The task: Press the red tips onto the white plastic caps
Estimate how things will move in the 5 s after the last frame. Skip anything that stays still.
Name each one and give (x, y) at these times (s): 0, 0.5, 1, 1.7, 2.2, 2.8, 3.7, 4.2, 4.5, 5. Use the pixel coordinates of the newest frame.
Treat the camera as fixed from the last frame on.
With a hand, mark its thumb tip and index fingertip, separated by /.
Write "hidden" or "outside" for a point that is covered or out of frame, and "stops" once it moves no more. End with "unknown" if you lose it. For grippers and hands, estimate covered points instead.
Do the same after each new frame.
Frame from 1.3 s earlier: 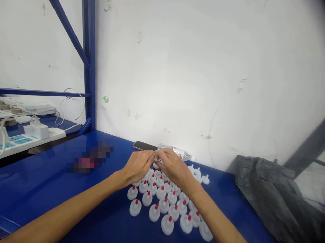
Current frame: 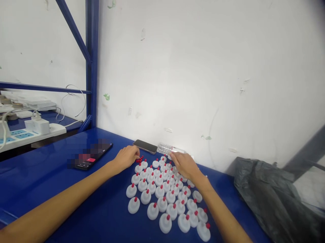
white plastic cap: hidden hidden hidden hidden hidden hidden (176, 163) (176, 164) (173, 157) (161, 162)
left hand: (137, 156)/(138, 158) (155, 157)/(152, 157) (148, 144)/(143, 155) (133, 156)/(136, 158) (135, 151)/(139, 152) (153, 157)/(152, 161) (131, 153)/(136, 155) (134, 157)/(136, 156) (147, 148)/(147, 151) (162, 166)/(160, 161)
right hand: (171, 154)/(171, 160) (161, 162)/(159, 155) (171, 154)/(168, 153) (172, 154)/(169, 158) (169, 154)/(167, 154) (157, 162)/(155, 160) (175, 155)/(173, 154) (178, 161)/(178, 164) (175, 155)/(173, 156) (159, 162)/(156, 156)

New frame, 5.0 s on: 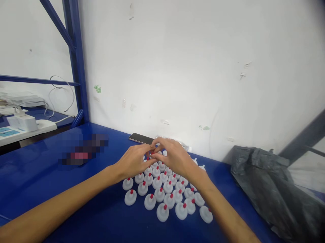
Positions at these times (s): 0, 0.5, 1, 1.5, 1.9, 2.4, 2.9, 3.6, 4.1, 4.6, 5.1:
white plastic cap: (157, 154) (157, 149) (156, 149) (186, 146) (175, 155) (175, 155) hidden hidden hidden hidden hidden
white plastic cap: hidden hidden hidden hidden hidden hidden (167, 156) (166, 149) (157, 152) (166, 153) (166, 154)
left hand: (158, 158)/(157, 154) (153, 149)/(149, 153) (152, 146)/(152, 154) (144, 142)/(141, 149) (136, 141)/(139, 141) (130, 147)/(133, 150) (132, 150)/(135, 151) (149, 147)/(150, 145) (152, 150)/(145, 159) (136, 138)/(137, 141) (127, 147)/(131, 145)
right hand: (155, 155)/(151, 149) (156, 153)/(150, 147) (154, 154)/(146, 146) (182, 144)/(180, 144) (172, 156)/(173, 157) (173, 156)/(174, 158) (169, 154)/(165, 156) (166, 151)/(162, 147) (159, 155)/(152, 146) (169, 150)/(167, 153) (167, 153)/(165, 155)

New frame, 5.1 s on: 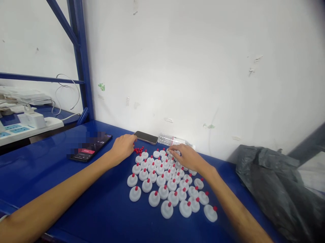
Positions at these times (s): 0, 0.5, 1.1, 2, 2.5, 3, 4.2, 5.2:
white plastic cap: hidden hidden (161, 152) (181, 140) (165, 156) hidden hidden hidden
left hand: (131, 144)/(135, 143) (131, 148)/(136, 147) (157, 152)/(155, 152) (142, 135)/(139, 142) (135, 144)/(138, 145) (132, 145)/(135, 148) (151, 139)/(145, 149) (133, 147)/(137, 148)

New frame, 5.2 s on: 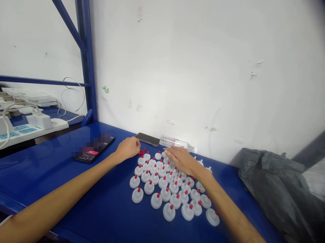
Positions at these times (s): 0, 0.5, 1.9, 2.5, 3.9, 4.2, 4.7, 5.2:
white plastic cap: hidden hidden hidden hidden (182, 159) (174, 167) (171, 164) (168, 158)
left hand: (136, 149)/(139, 149) (140, 140)/(141, 145) (139, 141)/(140, 144) (136, 148)/(139, 151) (155, 145)/(155, 144) (169, 170)/(165, 170) (167, 164)/(162, 169) (165, 151)/(157, 162)
right hand: (167, 153)/(162, 150) (160, 155)/(157, 152) (161, 156)/(156, 153) (163, 156)/(157, 158) (186, 159)/(184, 155) (171, 169)/(170, 161) (170, 169)/(168, 154) (171, 161)/(165, 149)

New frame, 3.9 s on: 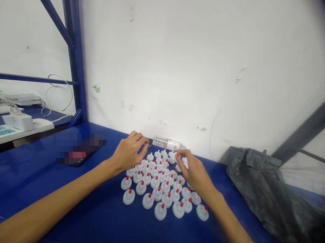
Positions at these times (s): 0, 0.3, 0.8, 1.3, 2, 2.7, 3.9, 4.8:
white plastic cap: (173, 159) (165, 167) (163, 164) (159, 159) (189, 150) (177, 163) hidden hidden
left hand: (147, 146)/(148, 145) (161, 170)/(156, 170) (158, 164)/(154, 170) (156, 151)/(148, 162) (134, 130)/(129, 138) (129, 144)/(129, 148) (155, 161)/(162, 158) (136, 134)/(133, 139)
right hand: (177, 159)/(176, 155) (163, 169)/(161, 161) (161, 169)/(160, 154) (162, 161)/(156, 149) (186, 152)/(187, 150) (175, 161)/(173, 163) (167, 167)/(162, 164) (187, 154)/(180, 148)

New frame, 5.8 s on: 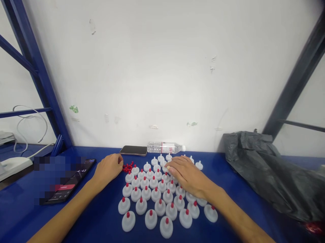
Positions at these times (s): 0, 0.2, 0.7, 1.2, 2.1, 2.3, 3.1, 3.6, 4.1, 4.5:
white plastic cap with red tip: (195, 184) (195, 184) (195, 184) (195, 184) (195, 184) (195, 184) (195, 184) (195, 184) (193, 181) (178, 161)
white plastic cap: hidden hidden (166, 168) (153, 163) (155, 167) (192, 147) (190, 159) hidden hidden hidden
left hand: (120, 162)/(121, 164) (121, 161)/(122, 164) (136, 162)/(133, 166) (146, 162)/(149, 161) (147, 167)/(142, 177) (128, 150)/(126, 158) (129, 159)/(131, 162) (129, 162)/(131, 163) (128, 158)/(131, 161) (132, 155)/(137, 153)
right hand: (171, 170)/(164, 170) (171, 171)/(164, 171) (170, 170)/(165, 173) (158, 180)/(157, 157) (169, 167)/(159, 159) (190, 150)/(186, 145) (192, 154)/(192, 158) (192, 167)/(195, 172) (193, 180)/(191, 181) (181, 159)/(179, 162)

